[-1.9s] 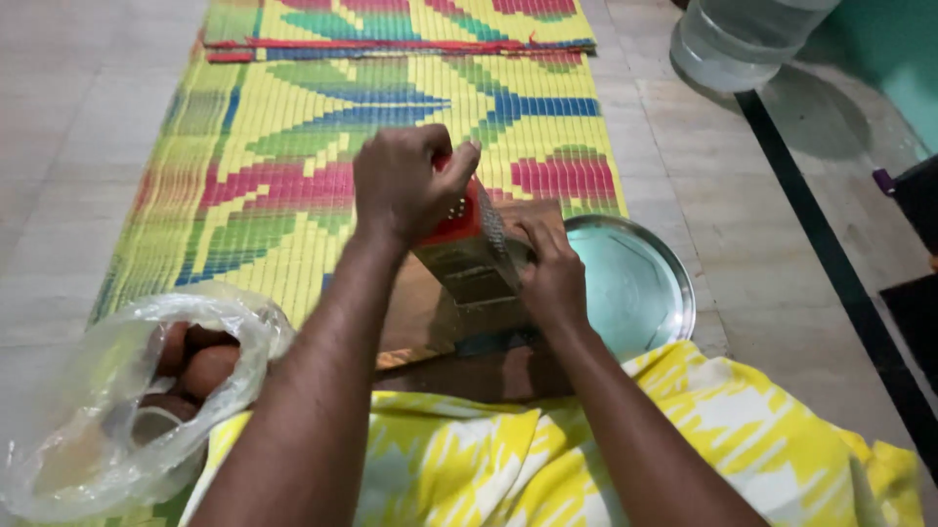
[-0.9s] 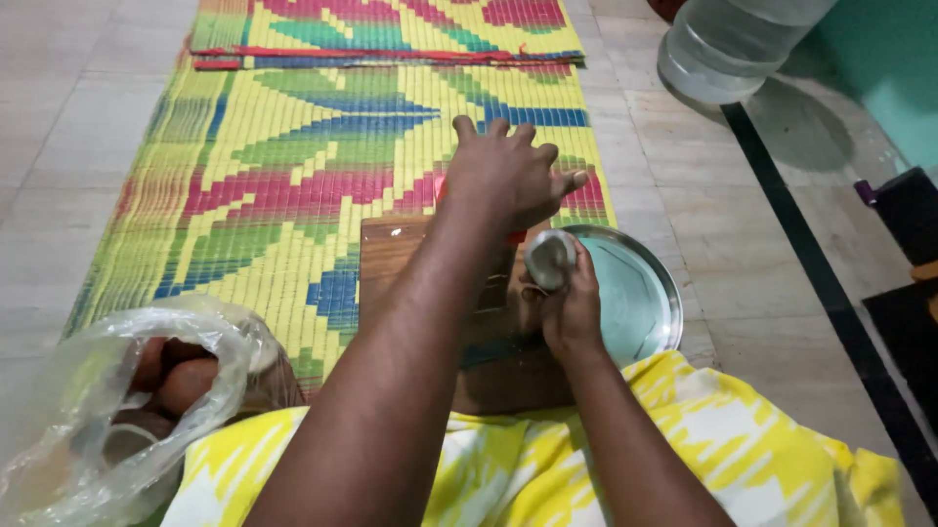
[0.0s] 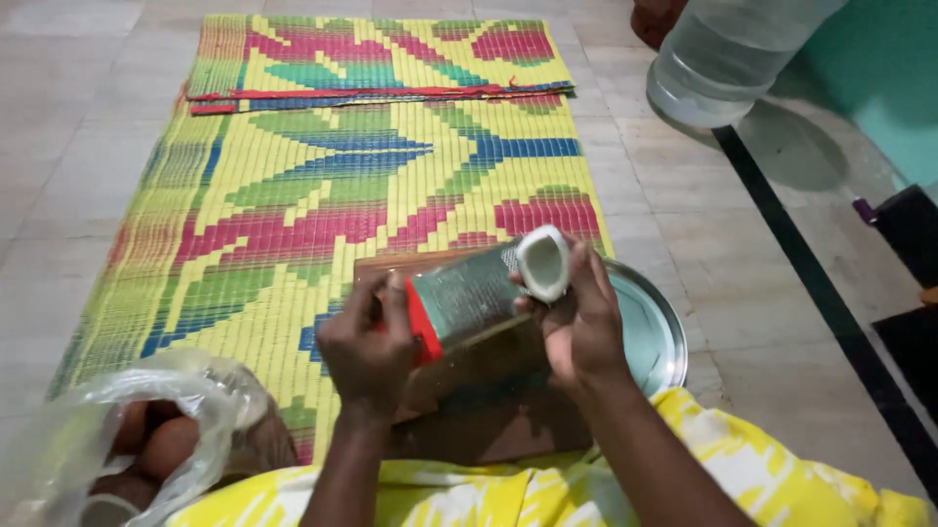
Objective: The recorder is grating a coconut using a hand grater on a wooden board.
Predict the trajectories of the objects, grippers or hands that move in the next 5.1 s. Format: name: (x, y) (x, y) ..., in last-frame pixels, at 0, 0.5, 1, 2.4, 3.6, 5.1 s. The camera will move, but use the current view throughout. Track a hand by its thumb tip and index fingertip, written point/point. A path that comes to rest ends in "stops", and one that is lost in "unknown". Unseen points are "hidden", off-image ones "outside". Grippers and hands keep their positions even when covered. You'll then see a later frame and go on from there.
metal box grater with red handle: (469, 310) (484, 310) (491, 310) (497, 307) (480, 310) (482, 303)
brown coconut piece: (544, 263) (519, 259) (466, 313) (445, 325) (503, 281) (512, 273)
left hand: (392, 281)/(387, 279) (410, 290)/(413, 284) (424, 285)/(419, 305) (411, 282)/(413, 287) (410, 281)/(412, 292) (410, 271)/(410, 283)
right hand: (581, 249)/(552, 236) (510, 270)/(517, 228) (467, 343)/(456, 297) (477, 356)/(446, 316) (513, 310)/(497, 264) (512, 296)/(508, 263)

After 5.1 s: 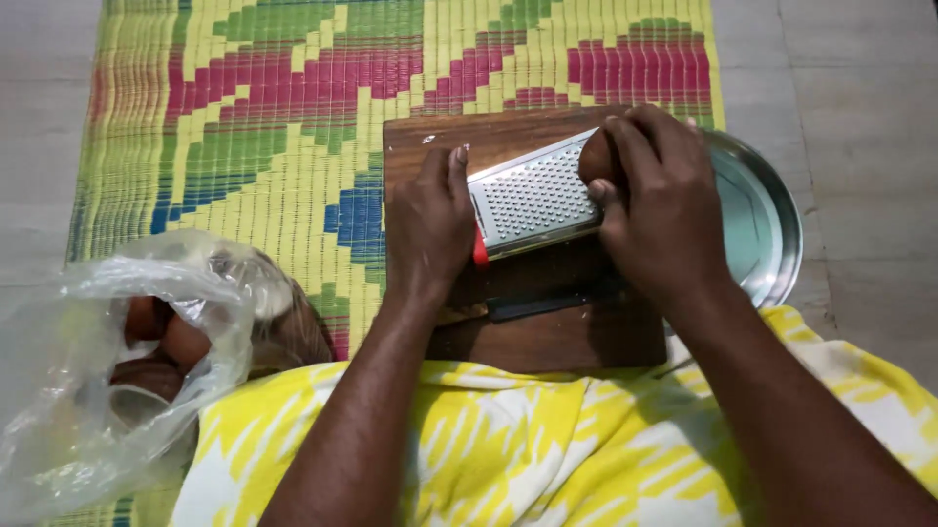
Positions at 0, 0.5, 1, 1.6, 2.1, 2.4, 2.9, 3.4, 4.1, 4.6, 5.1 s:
metal box grater with red handle: (550, 198) (550, 190) (544, 196) (543, 183) (570, 175) (572, 176) (575, 172) (577, 169) (545, 185) stops
brown coconut piece: (602, 158) (585, 170) (587, 156) (573, 154) (520, 168) (518, 179) (505, 201) (511, 198) (586, 154) (602, 152) (590, 158)
right hand: (595, 191)/(600, 144) (588, 203)/(586, 144) (577, 189)/(589, 127) (560, 176)/(584, 122) (506, 197)/(520, 149) (499, 210)/(512, 182) (492, 232)/(502, 182) (501, 226)/(512, 172) (568, 177)/(590, 140) (588, 173)/(611, 124) (592, 185)/(594, 134)

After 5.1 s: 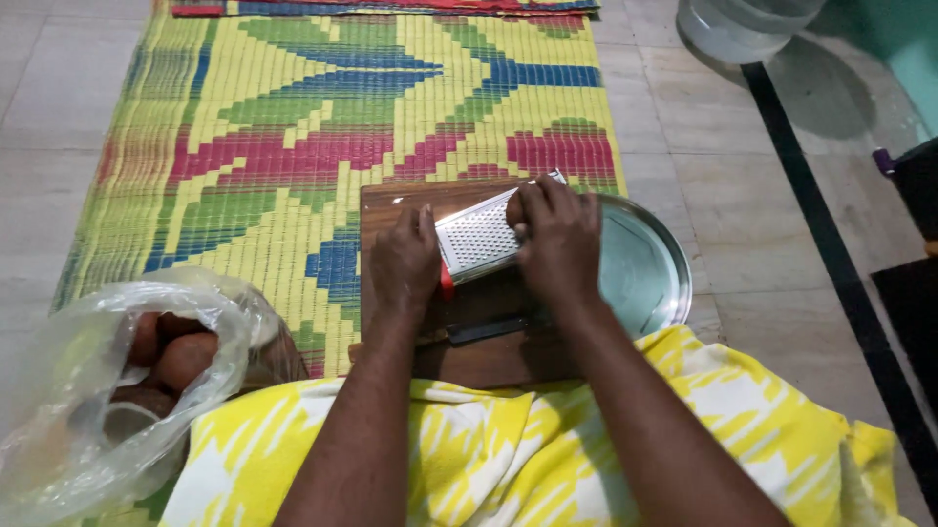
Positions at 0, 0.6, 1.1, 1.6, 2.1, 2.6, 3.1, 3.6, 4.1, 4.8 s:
metal box grater with red handle: (495, 234) (501, 236) (515, 225) (508, 223) (513, 221) (509, 228) (507, 227) (509, 232) (496, 235) (497, 226)
brown coconut piece: (522, 209) (503, 222) (482, 231) (483, 238) (478, 233) (492, 224) (497, 227) (535, 203) (514, 206) (513, 197)
left hand: (426, 209)/(424, 225) (457, 221)/(441, 178) (458, 226)/(450, 208) (455, 223)/(447, 214) (458, 222)/(450, 216) (459, 225)/(451, 212) (456, 226)/(450, 213) (461, 222)/(454, 211) stops
right hand: (525, 228)/(522, 192) (499, 242)/(504, 200) (483, 248)/(487, 212) (480, 262)/(484, 220) (473, 255)/(481, 218) (486, 246)/(490, 217) (486, 250)/(494, 223) (521, 225)/(532, 191) (494, 225)/(507, 191) (499, 214)/(515, 183)

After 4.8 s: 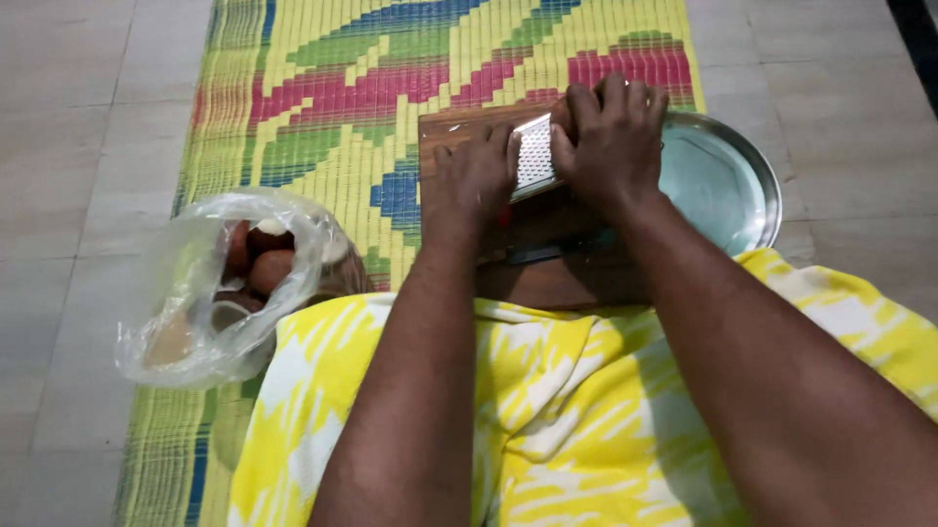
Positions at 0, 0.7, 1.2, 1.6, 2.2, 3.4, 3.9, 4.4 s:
metal box grater with red handle: (551, 149) (571, 149) (577, 145) (572, 145) (579, 143) stops
brown coconut piece: (569, 116) (542, 141) (552, 143) (561, 138) (554, 140) (563, 138) (550, 151) (538, 155)
right hand: (554, 134)/(570, 99) (528, 154)/(540, 121) (544, 161)/(555, 129) (546, 147)/(563, 129) (540, 156)/(556, 132) (555, 162)/(564, 122) (540, 180)/(549, 136) (531, 183)/(540, 139)

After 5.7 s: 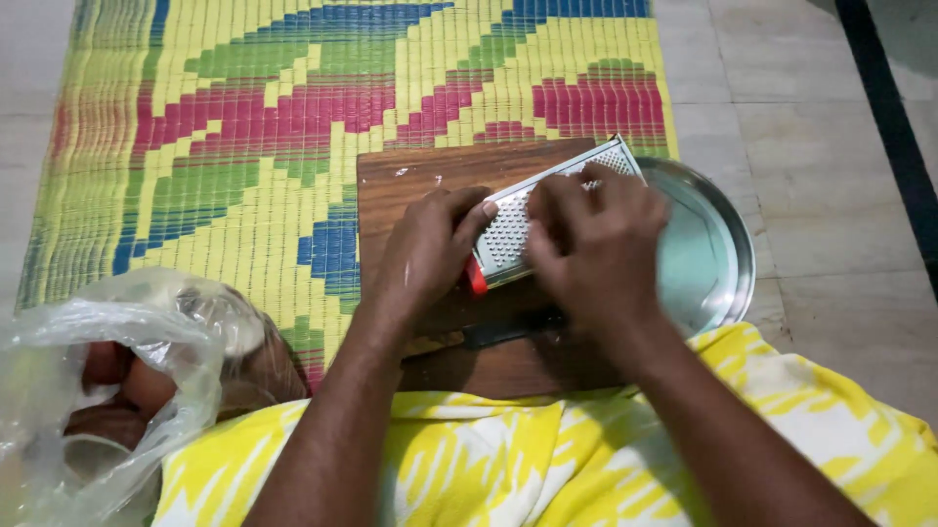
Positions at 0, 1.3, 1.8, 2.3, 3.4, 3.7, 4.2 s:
brown coconut piece: (548, 202) (569, 183) (554, 192) (536, 207) (527, 203) (560, 186) (546, 192)
left hand: (492, 207)/(486, 195) (491, 199)/(490, 194) (473, 185)/(464, 208) stops
right hand: (533, 226)/(546, 193) (553, 206)/(574, 166) (540, 215)/(552, 184) (524, 229)/(532, 203) (521, 230)/(531, 190) (545, 209)/(561, 177) (532, 217)/(546, 184)

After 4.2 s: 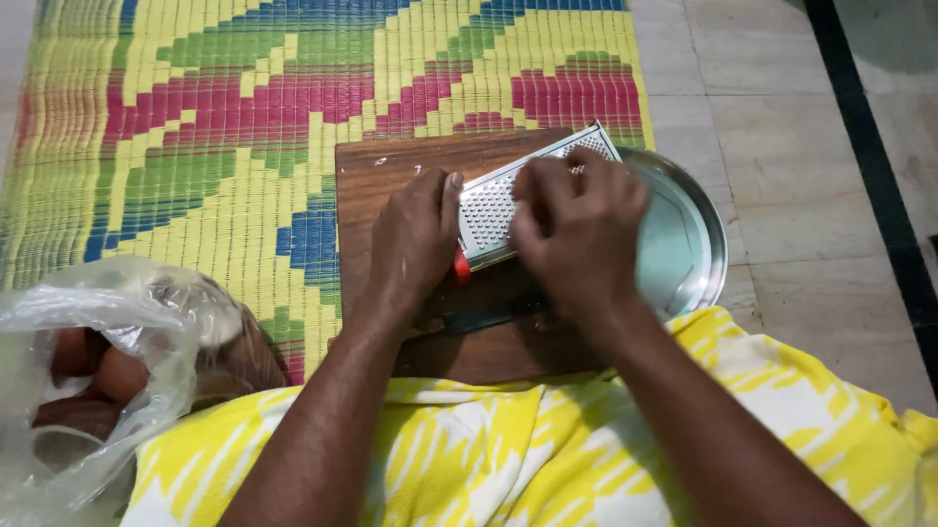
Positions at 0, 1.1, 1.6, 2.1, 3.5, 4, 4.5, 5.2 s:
brown coconut piece: (533, 183) (496, 206) (489, 207) (505, 190) (499, 198) (504, 206) (494, 207) (552, 172)
left hand: (458, 174)/(450, 204) (459, 176)/(451, 205) (458, 175)/(450, 204) (461, 180)/(451, 191) (440, 173)/(445, 204) (443, 176)/(443, 191) (434, 177)/(439, 188) (436, 174)/(436, 199)
right hand: (520, 208)/(534, 175) (483, 235)/(495, 187) (480, 241)/(484, 195) (494, 220)/(509, 174) (499, 229)/(494, 183) (509, 237)/(501, 195) (516, 258)/(492, 196) (557, 200)/(553, 164)

